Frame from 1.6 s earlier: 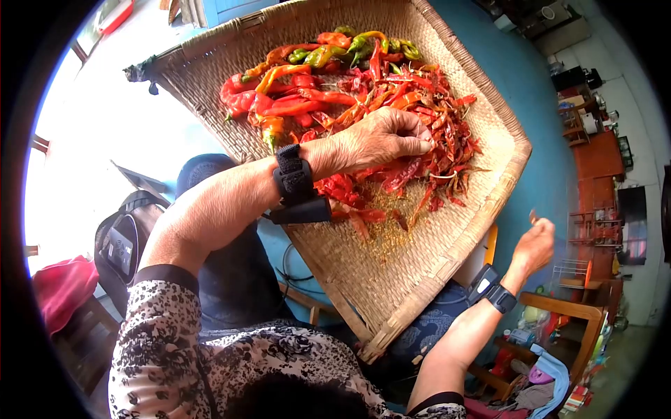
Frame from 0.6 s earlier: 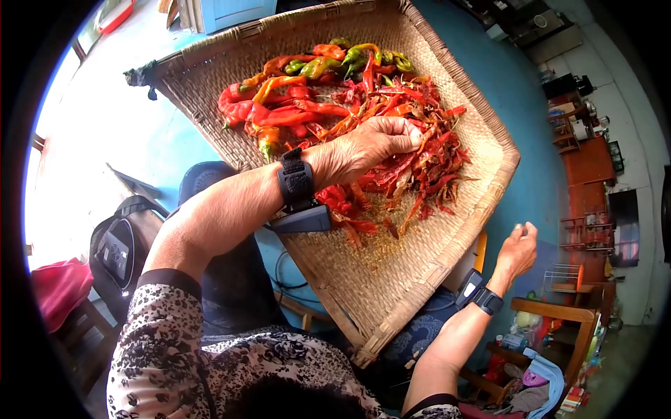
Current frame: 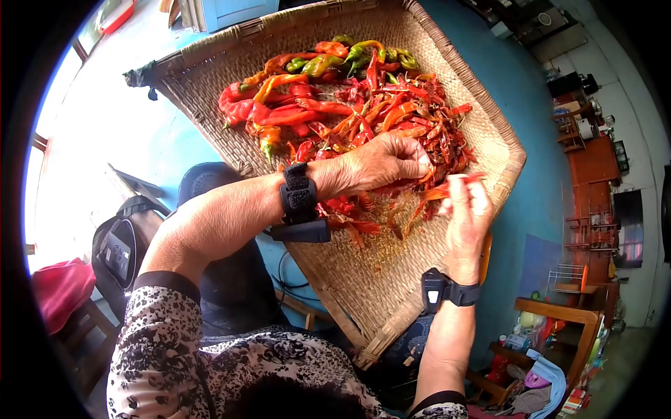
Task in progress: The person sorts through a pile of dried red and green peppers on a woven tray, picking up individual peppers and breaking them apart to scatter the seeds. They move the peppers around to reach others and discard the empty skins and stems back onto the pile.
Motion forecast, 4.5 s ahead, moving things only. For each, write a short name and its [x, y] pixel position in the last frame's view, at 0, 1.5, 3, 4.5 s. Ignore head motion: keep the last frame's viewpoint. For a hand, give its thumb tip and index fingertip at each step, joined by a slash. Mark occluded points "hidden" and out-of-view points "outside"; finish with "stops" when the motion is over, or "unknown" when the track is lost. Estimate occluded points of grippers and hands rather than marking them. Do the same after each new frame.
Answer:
left hand: [431, 167]/[428, 172] [430, 180]/[427, 179] [405, 181]/[413, 168] [400, 162]/[408, 159]
right hand: [457, 174]/[449, 181] [457, 183]/[453, 184] [432, 189]/[434, 179] [506, 196]/[506, 191]

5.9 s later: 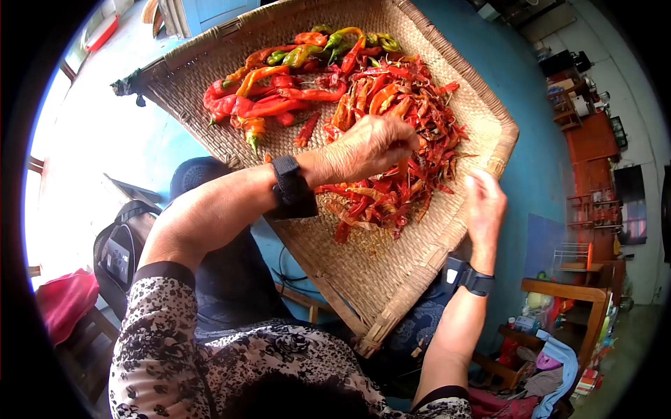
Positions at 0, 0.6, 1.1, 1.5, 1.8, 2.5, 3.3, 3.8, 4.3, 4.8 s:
dried orange-red pepper: hidden hidden [409, 166] [410, 164] [482, 163] hidden hidden hidden hidden hidden
dried yellow pepper: hidden hidden hidden hidden hidden [420, 155] [510, 220] hidden hidden hidden
glossy dried red pepper: hidden hidden hidden hidden hidden hidden hidden [425, 187] [416, 167] [551, 193]
left hand: [406, 151]/[409, 147] [399, 186]/[399, 171] [397, 169]/[395, 163] [406, 172]/[401, 166] [395, 189]/[394, 177] [405, 161]/[397, 154] [378, 177]/[395, 170] [398, 173]/[394, 164] [407, 172]/[396, 170] [402, 168]/[401, 167]
right hand: [466, 176]/[470, 167] [487, 167]/[488, 169] [473, 176]/[476, 169] [408, 170]/[410, 157] [500, 168]/[502, 163] [449, 168]/[451, 158] [533, 193]/[537, 193] [454, 177]/[457, 164] [411, 174]/[413, 163] [534, 187]/[531, 196]

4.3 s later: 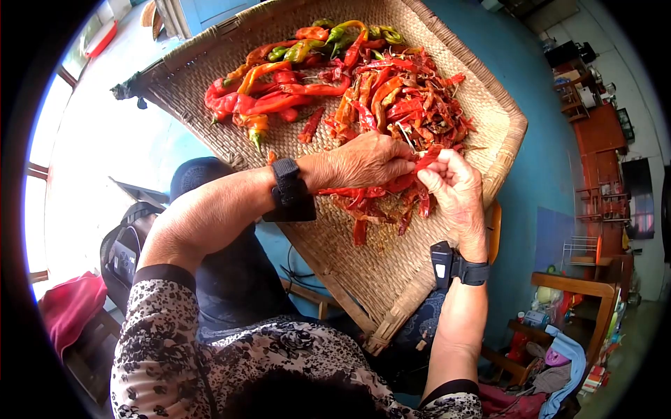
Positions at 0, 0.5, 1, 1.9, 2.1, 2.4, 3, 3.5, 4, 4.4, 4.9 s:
glossy dried red pepper: [424, 161] [561, 186] hidden hidden hidden hidden hidden hidden hidden hidden hidden
shriveled yellow pepper: hidden hidden hidden hidden hidden [419, 147] [422, 160] [445, 159] [434, 162] [432, 163] [443, 156]
left hand: [414, 166]/[403, 164] [409, 162]/[408, 161] [424, 139]/[420, 143] [388, 203]/[396, 191] [394, 201]/[396, 191] [416, 160]/[412, 157] [414, 169]/[415, 164] [420, 164]/[415, 165] [419, 177]/[413, 169] [423, 176]/[421, 171] [420, 183]/[412, 184]
right hand: [418, 168]/[420, 156] [544, 180]/[541, 190] [467, 169]/[470, 146] [538, 204]/[543, 202] [510, 186]/[518, 179] [446, 167]/[450, 150] [418, 168]/[418, 161] [439, 158]/[439, 160] [425, 164]/[434, 169] [423, 164]/[432, 162] [438, 151]/[428, 156]

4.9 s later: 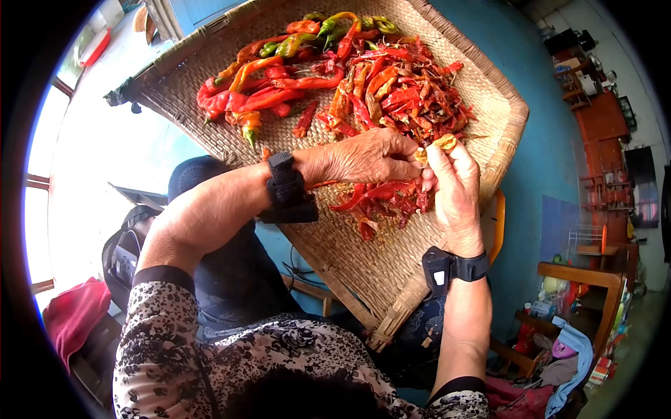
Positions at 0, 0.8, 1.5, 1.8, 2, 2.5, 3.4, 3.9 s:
wrinkled orange pepper: hidden hidden hidden hidden hidden hidden [401, 152] [416, 153]
left hand: [418, 173]/[410, 175] [419, 143]/[418, 148] [338, 126]/[342, 111] [381, 133]/[382, 125] [406, 142]/[406, 135] [397, 102]/[397, 100] [405, 129]/[411, 121] [415, 143]/[424, 132]
right hand: [435, 140]/[425, 145] [430, 170]/[431, 158] [518, 193]/[525, 187] [451, 153]/[456, 136] [409, 159]/[416, 130] [427, 174]/[428, 156] [431, 162]/[433, 148] [404, 153]/[403, 156]

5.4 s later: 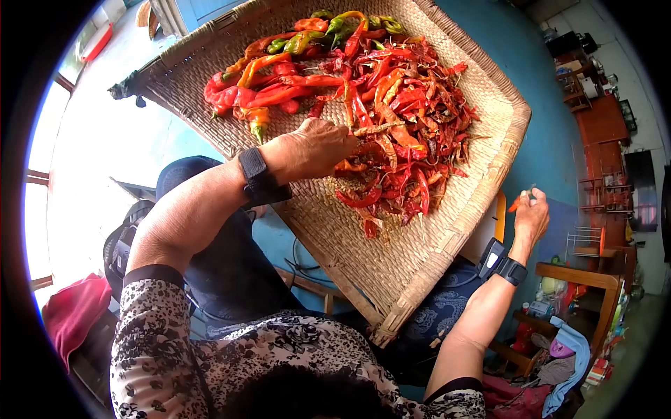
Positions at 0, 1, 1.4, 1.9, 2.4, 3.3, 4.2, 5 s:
long orange-red pepper: hidden [399, 157] [405, 168] [425, 150] [533, 189] hidden hidden hidden
yellow-orange pepper: hidden [400, 118] [397, 127] [403, 128] [398, 124] [402, 139] [409, 129] hidden
left hand: [335, 158]/[344, 142] [418, 145]/[416, 141] [413, 148]/[408, 149] [421, 153]/[412, 154] [415, 148]/[404, 149] [412, 172]/[425, 164] [409, 151]/[410, 143] [390, 174]/[389, 166]
right hand: [526, 190]/[529, 191] [414, 153]/[418, 133] [418, 146]/[422, 146] [425, 155]/[427, 143] [531, 191]/[539, 184] [485, 155]/[482, 146] [402, 158]/[412, 137] [400, 175]/[411, 170]

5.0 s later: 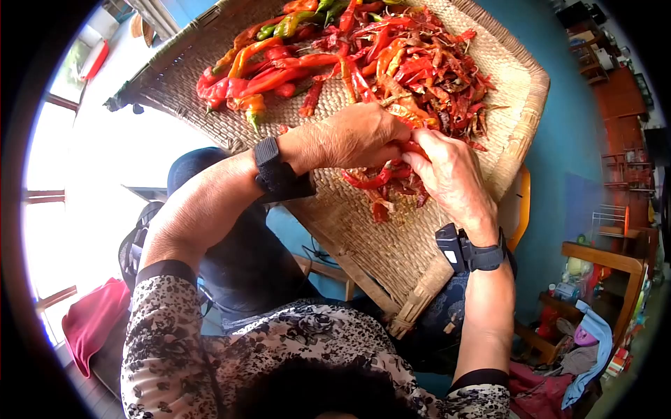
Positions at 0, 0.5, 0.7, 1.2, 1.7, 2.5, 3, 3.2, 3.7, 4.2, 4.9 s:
narrow red pepper: [411, 147] [438, 139] [529, 134] hidden hidden hidden hidden hidden hidden hidden hidden
small dark red pepper: hidden hidden hidden [412, 116] [428, 124] hidden hidden hidden hidden hidden hidden
dried red pepper: hidden hidden hidden hidden hidden hidden hidden [411, 120] [448, 131] [528, 188] hidden
left hand: [397, 152]/[396, 143] [297, 153]/[320, 123] [305, 135]/[322, 122] [408, 118]/[403, 111] [427, 113]/[434, 115] [378, 216]/[386, 197] [387, 143]/[398, 139] [411, 134]/[412, 123] [430, 128]/[425, 120] [401, 162]/[417, 150] [407, 136]/[396, 124]
right hand: [408, 152]/[420, 146] [449, 142]/[449, 139] [535, 143]/[533, 136] [469, 136]/[471, 123] [405, 135]/[414, 121] [578, 171]/[568, 170] [463, 119]/[460, 112] [411, 129]/[417, 123] [460, 131]/[462, 129] [549, 171]/[553, 172] [418, 146]/[420, 131]

